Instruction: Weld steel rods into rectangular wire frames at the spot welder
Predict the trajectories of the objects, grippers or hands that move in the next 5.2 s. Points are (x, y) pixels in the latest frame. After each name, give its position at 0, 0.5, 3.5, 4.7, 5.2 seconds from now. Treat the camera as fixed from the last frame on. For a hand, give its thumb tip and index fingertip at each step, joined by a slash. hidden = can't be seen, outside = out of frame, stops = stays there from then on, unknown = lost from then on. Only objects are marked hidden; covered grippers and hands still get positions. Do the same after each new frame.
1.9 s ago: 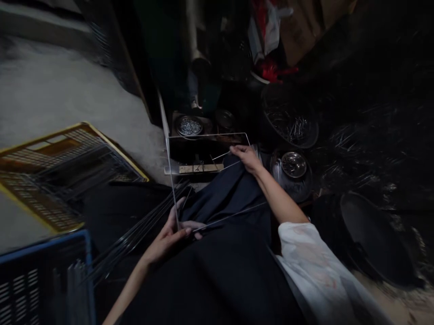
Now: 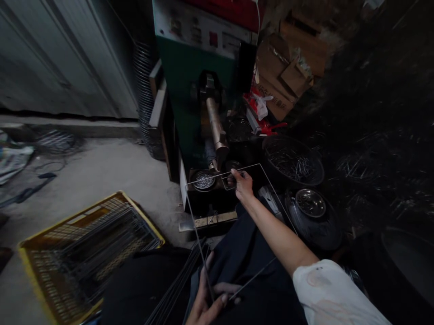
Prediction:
rectangular steel wire frame: (235, 226) (233, 221) (224, 216) (222, 210) (225, 206)
small U-shaped wire piece: (228, 181) (226, 178) (216, 176) (213, 171) (216, 167)
left hand: (225, 289)/(209, 256) (225, 285)/(209, 251) (215, 286)/(186, 258) (202, 279)/(182, 251) (202, 270)/(183, 245)
right hand: (232, 169)/(236, 173) (231, 165)/(234, 169) (304, 228)/(304, 227) (249, 252)/(235, 233) (251, 247)/(236, 227)

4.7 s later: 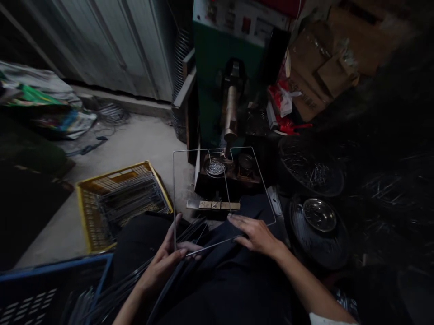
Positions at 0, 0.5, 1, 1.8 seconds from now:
rectangular steel wire frame: (220, 194) (224, 191) (224, 188) (218, 140)
small U-shaped wire piece: (220, 156) (223, 153) (223, 150) (219, 114)
straight steel cross rod: (227, 188) (228, 183) (230, 184) (222, 140)
left hand: (187, 246)/(178, 220) (189, 239)/(181, 215) (191, 234)/(182, 210) (191, 170)/(185, 151)
right hand: (237, 239)/(227, 218) (239, 235)/(230, 213) (240, 230)/(230, 209) (232, 168)/(232, 160)

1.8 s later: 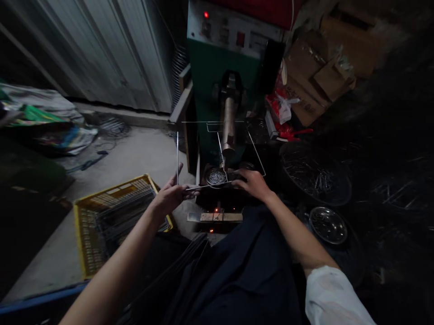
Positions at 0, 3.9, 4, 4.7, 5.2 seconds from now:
rectangular steel wire frame: (217, 153) (216, 204) (212, 203) (207, 193) (205, 191)
left hand: (189, 189)/(183, 167) (188, 227)/(180, 239) (184, 226)/(176, 240) (180, 215)/(175, 228) (178, 212)/(174, 225)
right hand: (233, 182)/(232, 174) (235, 190)/(237, 194) (231, 189)/(234, 192) (225, 180)/(228, 183) (223, 177)/(227, 180)

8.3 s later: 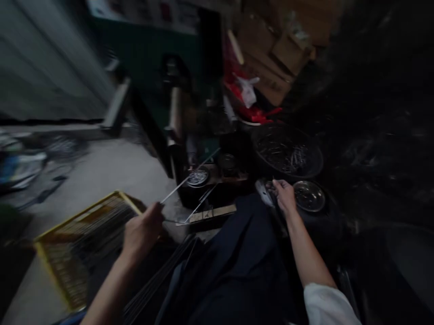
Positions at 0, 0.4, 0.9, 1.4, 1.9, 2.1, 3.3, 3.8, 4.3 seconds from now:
rectangular steel wire frame: hidden (182, 187) (185, 178) (189, 173) (187, 172) (190, 169) (96, 238) hidden hidden
tiny steel fitting: (275, 182) (175, 192) (179, 184) (183, 175) (182, 172) (185, 171) hidden hidden hidden
right hand: (270, 181)/(269, 182) (171, 190)/(180, 194) (177, 183)/(186, 186) (181, 177)/(188, 179) (181, 174)/(187, 177) (185, 170)/(190, 174) (188, 268)/(188, 268) (188, 269)/(190, 267) (185, 264)/(186, 263)

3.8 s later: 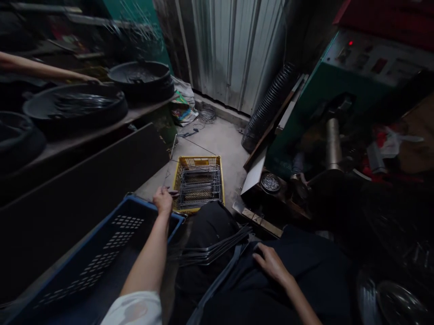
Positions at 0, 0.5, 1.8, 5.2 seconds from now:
rectangular steel wire frame: hidden hidden (214, 231) (279, 255)
right hand: (255, 254)/(254, 254) (255, 249)/(254, 249) (246, 235)/(241, 232) (339, 285)/(344, 289)

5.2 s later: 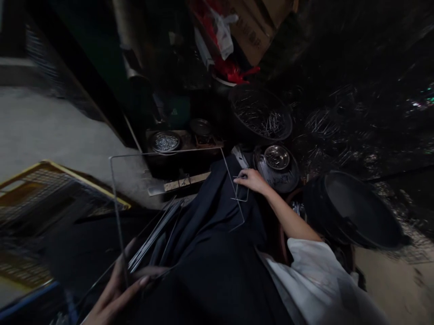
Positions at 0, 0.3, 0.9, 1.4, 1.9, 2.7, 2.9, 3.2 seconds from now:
rectangular steel wire frame: (176, 208) (188, 194) (185, 196) (187, 191) (183, 188) (182, 183) (183, 181) (185, 180)
small U-shaped wire piece: (241, 192) (216, 176) (177, 157) (179, 152) (174, 142) (171, 135) (172, 133) (174, 132)
left hand: (152, 268)/(138, 239) (175, 249)/(157, 223) (161, 250)/(152, 227) (162, 247)/(153, 224) (160, 242)/(151, 220) (161, 235)/(154, 211) stops
right hand: (234, 181)/(239, 180) (220, 156)/(223, 162) (183, 146)/(186, 149) (181, 138)/(188, 142) (176, 129)/(184, 134) (173, 120)/(183, 125) stops

